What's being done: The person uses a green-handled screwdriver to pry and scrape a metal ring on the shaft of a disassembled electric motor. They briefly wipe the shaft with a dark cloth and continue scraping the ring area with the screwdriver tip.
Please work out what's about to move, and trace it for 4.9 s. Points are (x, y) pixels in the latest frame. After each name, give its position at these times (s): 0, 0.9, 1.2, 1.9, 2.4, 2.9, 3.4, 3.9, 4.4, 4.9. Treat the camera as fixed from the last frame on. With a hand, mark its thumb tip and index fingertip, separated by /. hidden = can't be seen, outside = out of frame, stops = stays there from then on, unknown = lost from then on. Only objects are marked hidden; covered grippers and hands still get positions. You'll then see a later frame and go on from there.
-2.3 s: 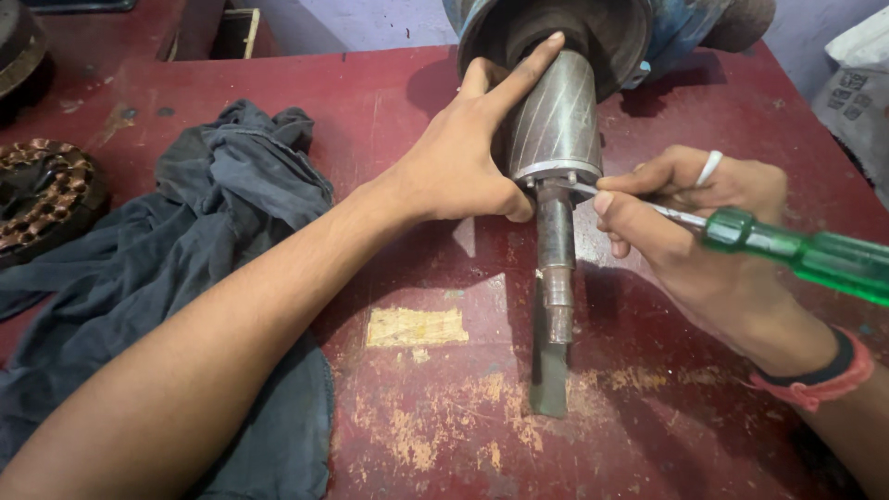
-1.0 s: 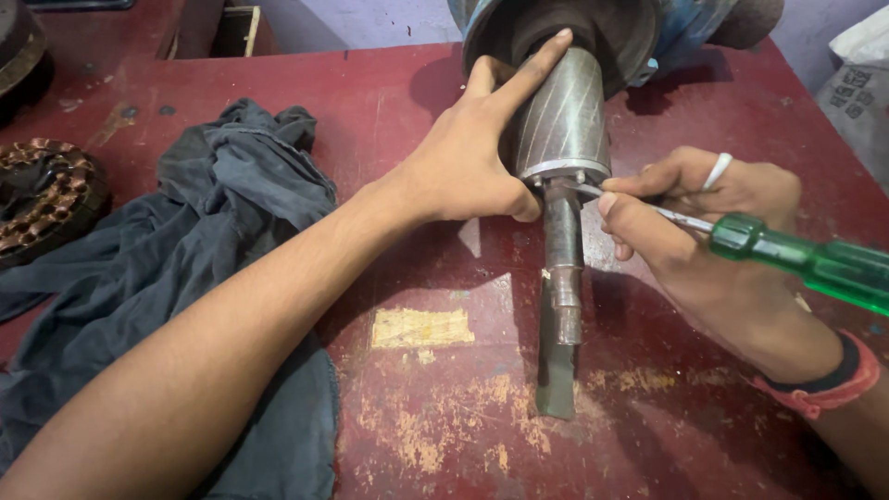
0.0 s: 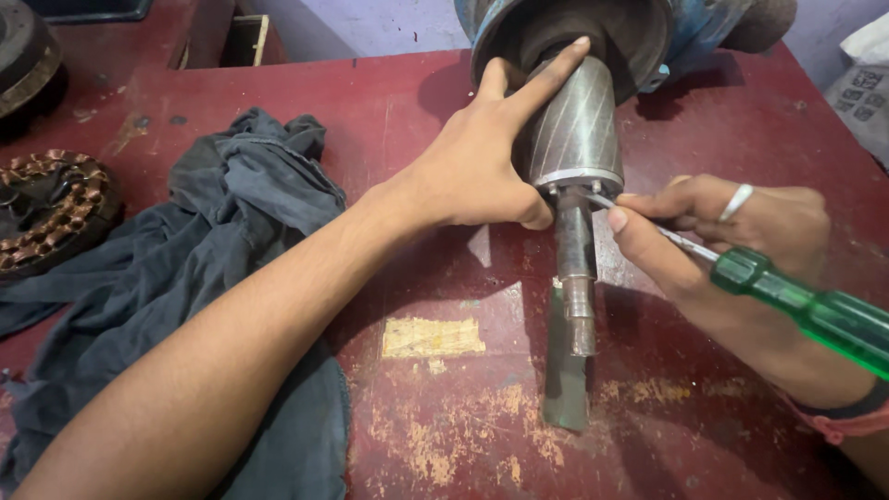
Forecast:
green-handled screwdriver: (761, 282) (768, 285) (767, 272) (755, 285) (772, 293) (769, 278) (803, 263) (794, 250) (791, 239) (808, 240)
left hand: (532, 224)/(582, 38) (537, 225)/(579, 42) (535, 222)/(580, 40) (546, 220)/(560, 44) (544, 223)/(543, 49) (532, 213)/(555, 52) (530, 213)/(553, 48) (532, 216)/(562, 46) (534, 214)/(564, 47) (520, 207)/(574, 44)
right hand: (619, 208)/(630, 198) (633, 213)/(640, 215) (624, 208)/(624, 203) (618, 211)/(626, 205) (613, 212)/(621, 205) (623, 211)/(628, 205) (637, 202)/(640, 204) (634, 199)/(635, 199) (630, 194)/(637, 201) (628, 191)/(633, 195)

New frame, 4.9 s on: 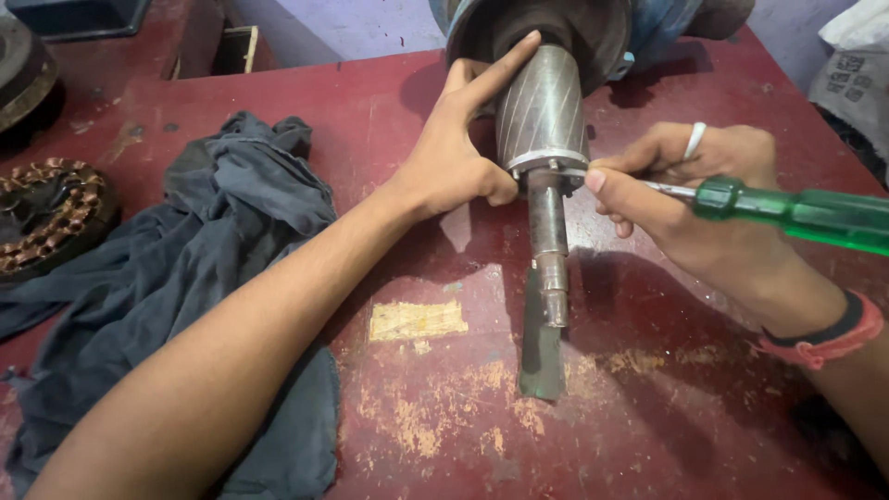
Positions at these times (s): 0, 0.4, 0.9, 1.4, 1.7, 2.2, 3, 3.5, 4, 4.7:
green-handled screwdriver: (750, 204) (742, 199) (738, 196) (751, 198) (734, 210) (747, 203) (750, 198) (736, 198) (737, 226) (706, 248)
left hand: (495, 193)/(533, 35) (493, 193)/(530, 31) (494, 193)/(533, 31) (495, 194)/(530, 32) (498, 194)/(533, 32) (496, 195)/(529, 40) (515, 212)/(509, 40) (508, 194)/(532, 35) (509, 192)/(532, 31) (510, 191)/(525, 33)

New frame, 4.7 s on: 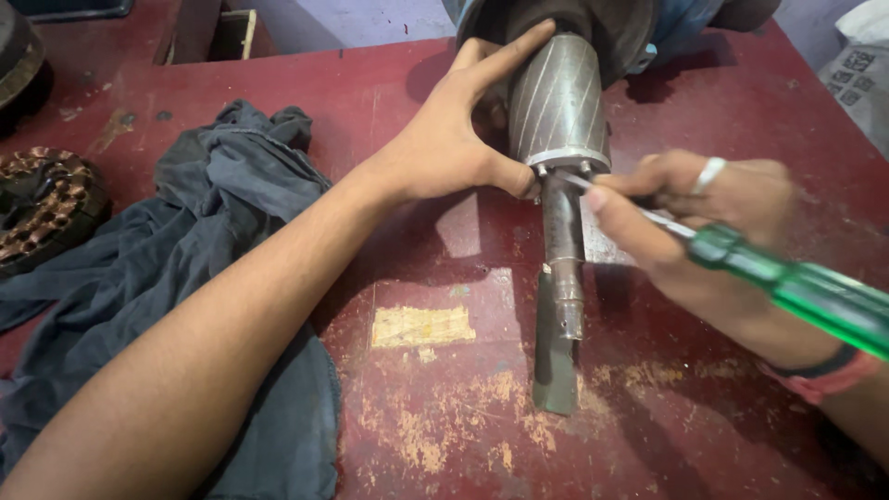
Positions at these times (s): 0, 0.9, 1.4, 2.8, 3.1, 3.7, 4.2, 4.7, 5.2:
green-handled screwdriver: (743, 261) (784, 224) (766, 235) (742, 243) (749, 240) (772, 223) (767, 221) (782, 222) (764, 214)
left hand: (529, 192)/(553, 23) (523, 190)/(552, 24) (527, 188)/(552, 24) (530, 223)/(540, 18) (548, 207)/(524, 25) (525, 205)/(551, 14) stops
right hand: (604, 183)/(614, 186) (629, 168)/(629, 175) (623, 177)/(623, 180) (602, 187)/(605, 182) (600, 184)/(606, 179) (616, 180)/(615, 173) (614, 181)/(615, 179) (614, 169)/(619, 169) (610, 176)/(617, 173)

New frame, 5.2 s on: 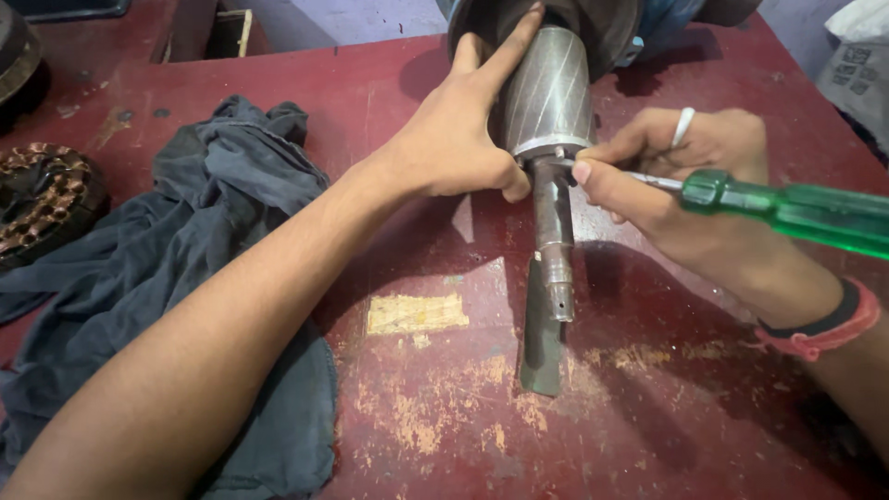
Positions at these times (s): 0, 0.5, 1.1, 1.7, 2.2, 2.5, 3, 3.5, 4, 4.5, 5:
green-handled screwdriver: (742, 199) (759, 190) (746, 187) (754, 186) (761, 190) (779, 184) (754, 205) (741, 207) (748, 206) (749, 204) (745, 198)
left hand: (512, 194)/(539, 5) (514, 194)/(536, 4) (512, 193)/(535, 5) (512, 197)/(533, 7) (528, 196)/(527, 16) (524, 195)/(531, 13) (523, 193)/(525, 16) (522, 194)/(517, 25) (528, 195)/(527, 21) (528, 195)/(522, 23) (525, 194)/(530, 14)
right hand: (596, 166)/(602, 164) (590, 160)/(599, 161) (596, 160)/(603, 160) (599, 157)/(604, 157) (607, 161)/(612, 161) (620, 162)/(618, 161) (613, 166)/(615, 160) (617, 165)/(619, 166) (609, 156)/(614, 167) (610, 158)/(618, 174) (603, 158)/(611, 165)

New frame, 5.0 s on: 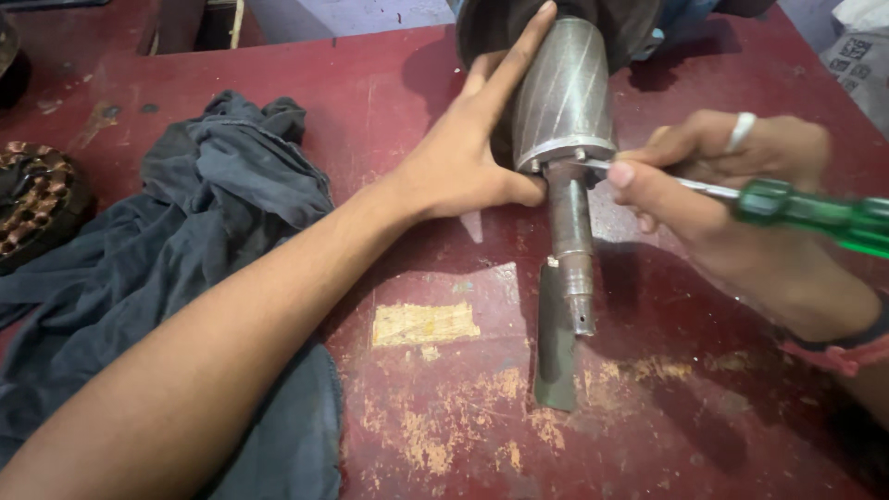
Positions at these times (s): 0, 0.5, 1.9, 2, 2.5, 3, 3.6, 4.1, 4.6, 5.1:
green-handled screwdriver: (781, 207) (779, 210) (745, 246) (743, 253) (770, 236) (772, 226) (783, 215) (783, 222) (780, 210) (765, 204)
left hand: (535, 199)/(543, 5) (532, 188)/outside (534, 200)/(547, 6) (534, 199)/(548, 4) (540, 196)/(543, 9) (539, 201)/(538, 13) (532, 205)/outside (517, 200)/outside (530, 206)/(549, 3) (539, 205)/(544, 6)
right hand: (622, 162)/(630, 169) (621, 169)/(626, 171) (602, 192)/(613, 179) (595, 186)/(607, 175) (621, 183)/(632, 181) (604, 173)/(609, 166) (613, 168)/(625, 165) (624, 175)/(631, 173) (625, 163)/(629, 169) (609, 165)/(615, 166)

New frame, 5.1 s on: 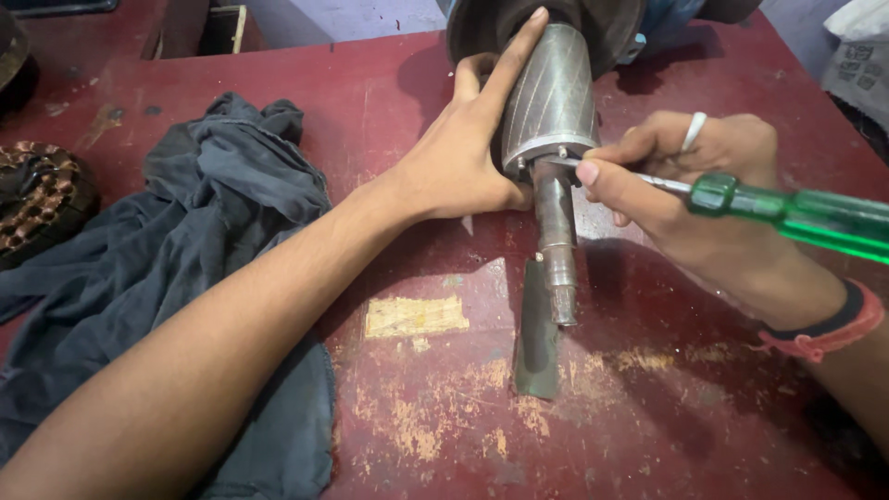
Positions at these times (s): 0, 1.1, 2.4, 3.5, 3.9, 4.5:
green-handled screwdriver: (746, 203) (745, 207) (750, 219) (787, 201) (706, 276) (744, 260)
left hand: (532, 205)/(536, 13) (524, 199)/(561, 10) (519, 199)/(558, 11) (523, 192)/(566, 14) (524, 191)/(566, 17) (527, 196)/(561, 22)
right hand: (599, 165)/(605, 167) (594, 164)/(602, 168) (596, 165)/(601, 170) (619, 161)/(621, 166) (586, 181)/(602, 180) (603, 173)/(622, 181)

